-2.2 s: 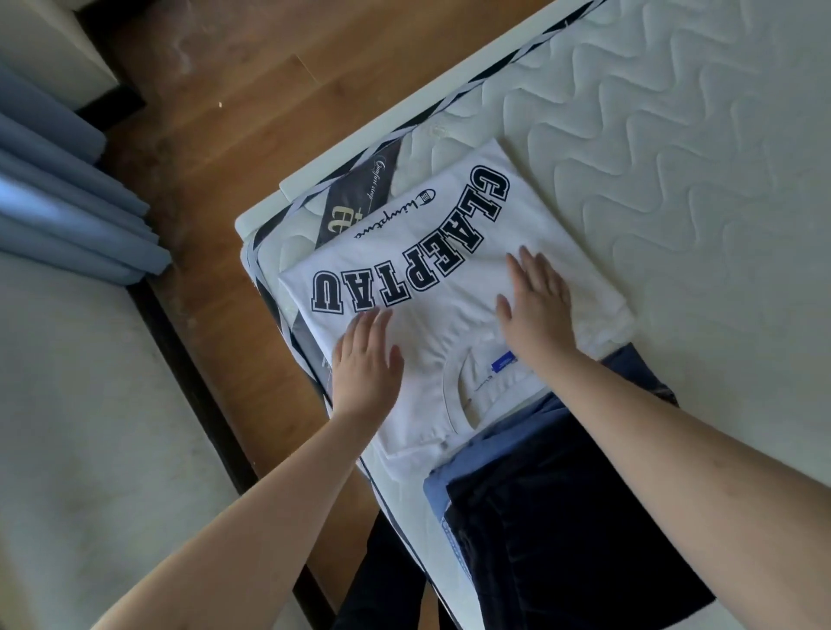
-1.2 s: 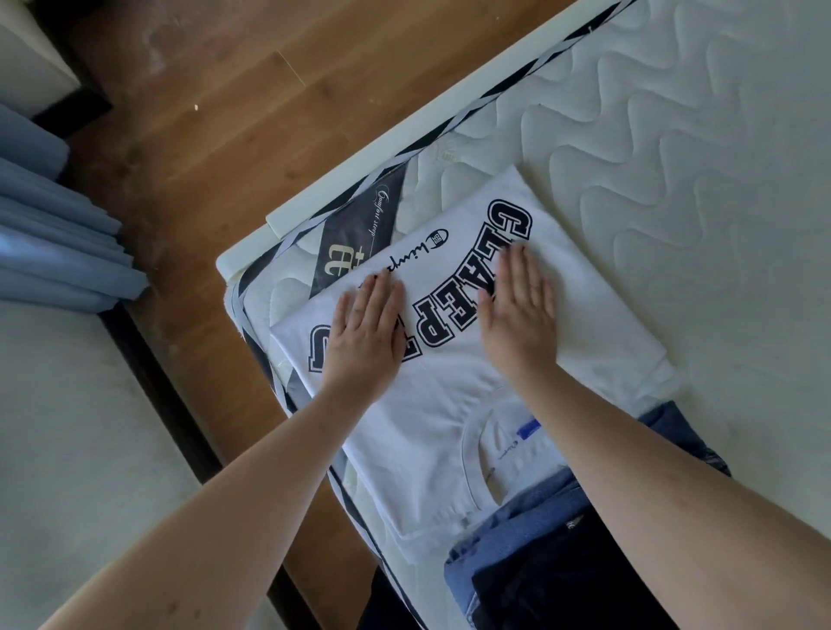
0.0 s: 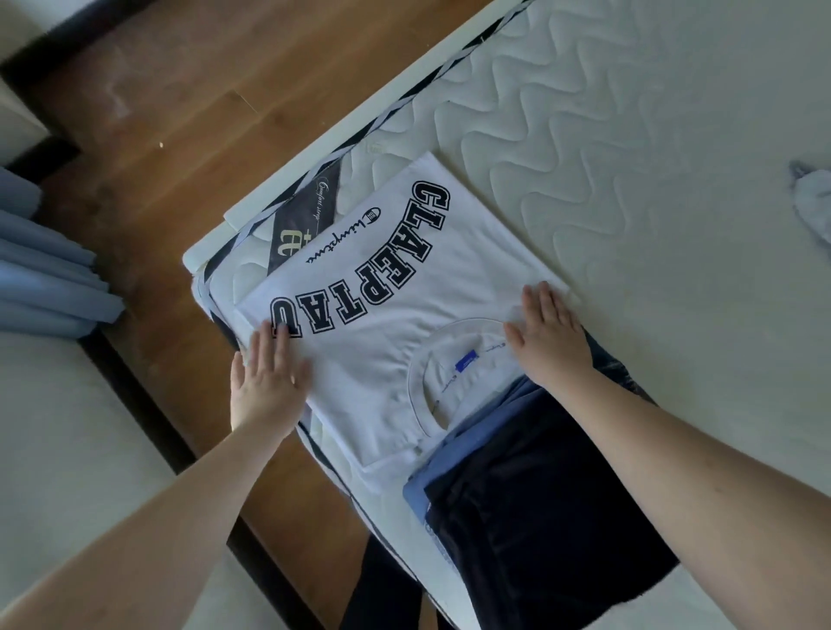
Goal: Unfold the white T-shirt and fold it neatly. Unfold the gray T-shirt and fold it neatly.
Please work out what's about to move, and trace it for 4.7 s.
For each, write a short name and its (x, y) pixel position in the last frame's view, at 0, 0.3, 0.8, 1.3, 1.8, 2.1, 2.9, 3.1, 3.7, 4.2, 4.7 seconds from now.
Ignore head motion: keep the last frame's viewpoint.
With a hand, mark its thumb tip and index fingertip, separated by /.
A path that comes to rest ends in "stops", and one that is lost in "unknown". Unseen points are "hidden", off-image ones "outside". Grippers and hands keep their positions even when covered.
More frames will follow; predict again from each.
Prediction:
gray T-shirt with plaid trim: (815, 201) (815, 201) (815, 201) (815, 201) (815, 201) (815, 201) (815, 201) (815, 201) (815, 201) (815, 201) outside
left hand: (302, 356)/(278, 322) (353, 435)/(333, 376) unknown
right hand: (510, 323)/(531, 286) (534, 378)/(552, 324) outside unknown

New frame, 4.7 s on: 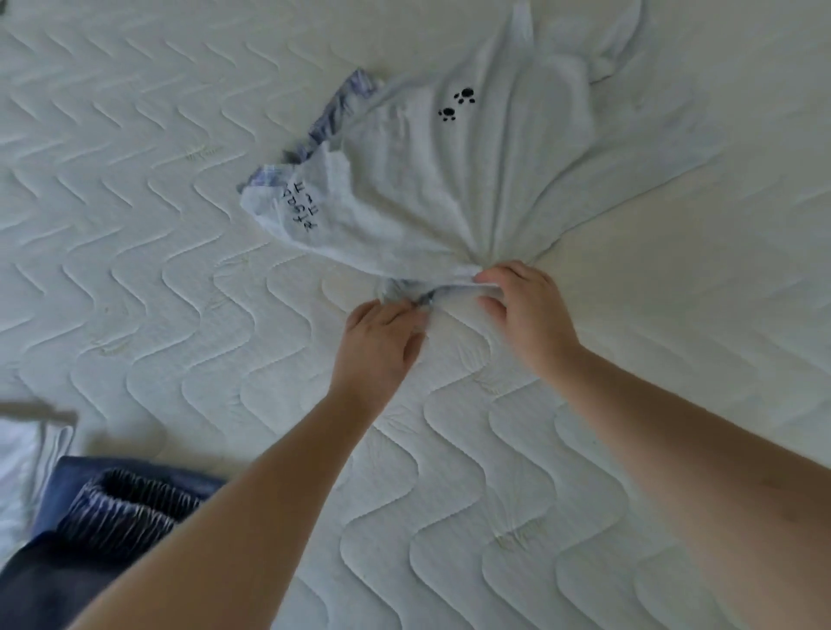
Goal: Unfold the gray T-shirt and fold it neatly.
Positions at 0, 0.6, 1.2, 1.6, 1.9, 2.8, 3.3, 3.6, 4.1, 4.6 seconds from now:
gray T-shirt with plaid trim: (487, 162) (526, 378) (610, 529) outside hidden outside (703, 561) (681, 540) (662, 537) (715, 584)
left hand: (416, 336)/(423, 319) (518, 628)/(520, 623) outside outside outside (761, 621)/(805, 623) (638, 322)/(642, 287) (653, 565)/(636, 495) outside (453, 590)/(440, 512)
right hand: (485, 297)/(480, 282) (615, 584)/(611, 564) outside unknown

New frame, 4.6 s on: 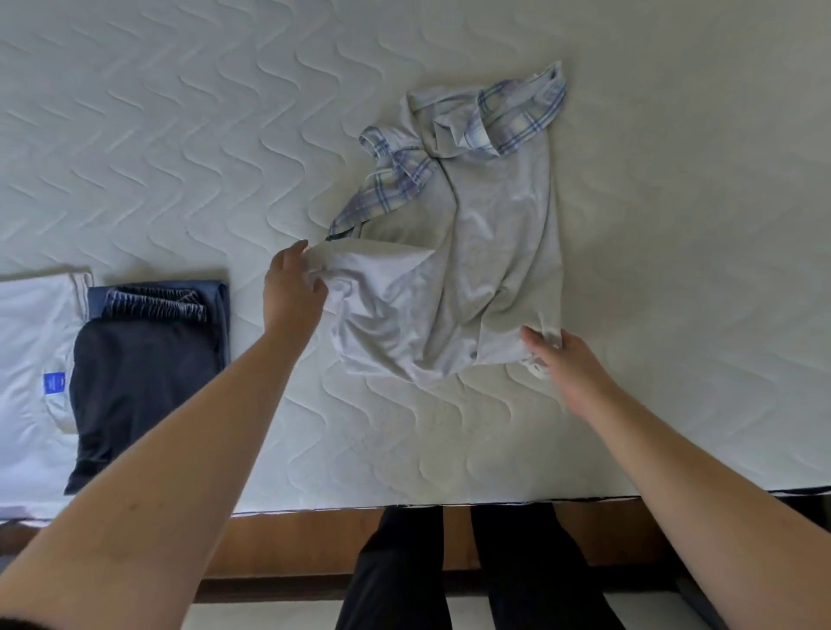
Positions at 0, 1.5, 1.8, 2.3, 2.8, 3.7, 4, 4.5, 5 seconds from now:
gray T-shirt with plaid trim: (452, 244) (446, 221) (444, 221) (434, 221) (427, 228) (421, 228) (415, 236) (411, 284) (412, 381)
left hand: (317, 283)/(304, 247) (428, 297)/(431, 278) (432, 333)/(428, 302) (329, 300)/(331, 273) (323, 323)/(316, 312) (310, 301)/(306, 307) (260, 344)/(268, 327) (233, 377)/(241, 352) (162, 426)/(205, 414)
right hand: (519, 331)/(522, 343) (545, 253)/(554, 264) (539, 238)/(563, 261) (552, 256)/(550, 266) (555, 258)/(543, 246) (534, 247)/(541, 265) (565, 270)/(572, 262) (609, 401)/(625, 374) (691, 467)/(740, 504)

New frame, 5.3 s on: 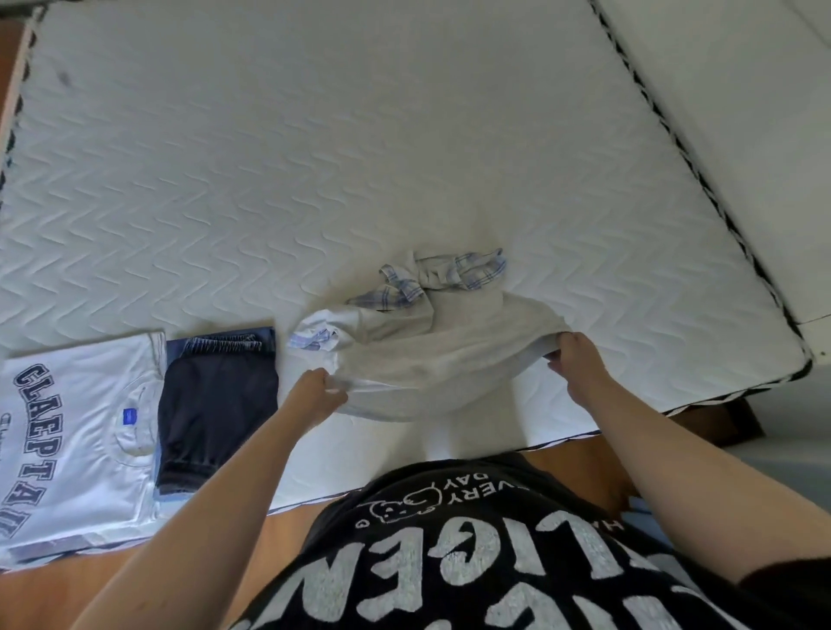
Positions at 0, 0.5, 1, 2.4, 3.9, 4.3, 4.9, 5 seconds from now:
gray T-shirt with plaid trim: (428, 338) (433, 326) (438, 321) (456, 335) (474, 314) (460, 175) outside (470, 9)
left hand: (338, 395)/(329, 394) (389, 339)/(396, 297) (452, 291)/(455, 299) (345, 402)/(351, 398) (371, 264)/(374, 253) (296, 16)/(311, 2) outside outside
right hand: (560, 337)/(551, 339) (502, 304)/(493, 309) (477, 272)/(473, 267) (654, 319)/(635, 320) (681, 282)/(668, 269) (698, 24)/(690, 6) outside outside

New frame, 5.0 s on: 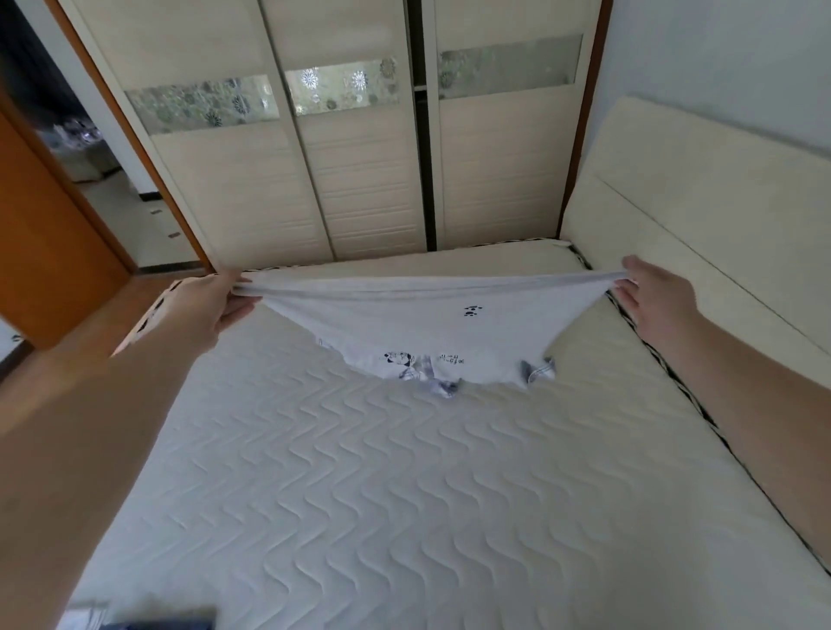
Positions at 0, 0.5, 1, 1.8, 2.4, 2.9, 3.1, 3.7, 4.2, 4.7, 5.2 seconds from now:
gray T-shirt with plaid trim: (435, 331) (441, 478) (440, 548) (449, 620) (451, 619) (451, 619) (451, 619) (451, 619) (432, 597) (442, 599) (446, 603)
left hand: (240, 270)/(248, 282) (283, 565)/(283, 558) outside outside outside outside outside/(317, 628) (311, 534)/(311, 489) (284, 527)/(275, 525) (278, 552)/(285, 537) (301, 562)/(292, 526)
right hand: (620, 260)/(619, 264) (611, 569)/(613, 560) outside outside outside outside (433, 608)/(437, 597) (340, 523)/(343, 500) (348, 508)/(357, 483) (313, 524)/(313, 498) (320, 513)/(317, 511)

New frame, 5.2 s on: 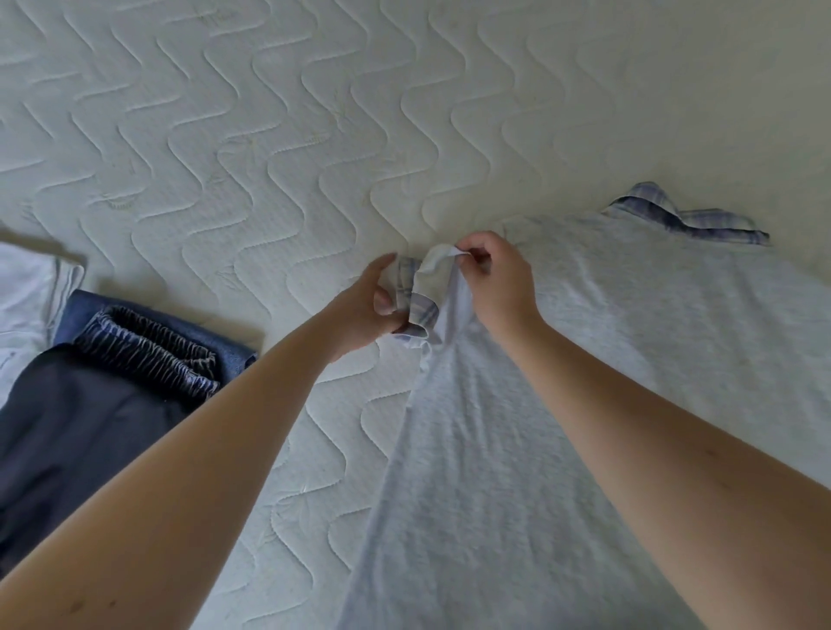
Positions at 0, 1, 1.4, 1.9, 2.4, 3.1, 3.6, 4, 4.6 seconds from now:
gray T-shirt with plaid trim: (623, 455) (606, 438) (602, 441) (603, 448) (601, 454) (604, 443) (602, 433) (613, 431) (626, 429)
left hand: (412, 320)/(400, 255) (378, 297)/(390, 270) (381, 297)/(386, 288) (320, 226)/(339, 229) (369, 217)/(366, 265) (358, 297)/(353, 304) (365, 310)/(360, 285) (369, 287)/(363, 284) (406, 252)/(389, 216)
right hand: (463, 255)/(457, 249) (373, 317)/(408, 314) (361, 349)/(391, 322) (383, 331)/(394, 339) (380, 355)/(375, 323) (489, 268)/(499, 224) (492, 222)/(492, 211) (524, 270)/(554, 233) (569, 255)/(580, 218)

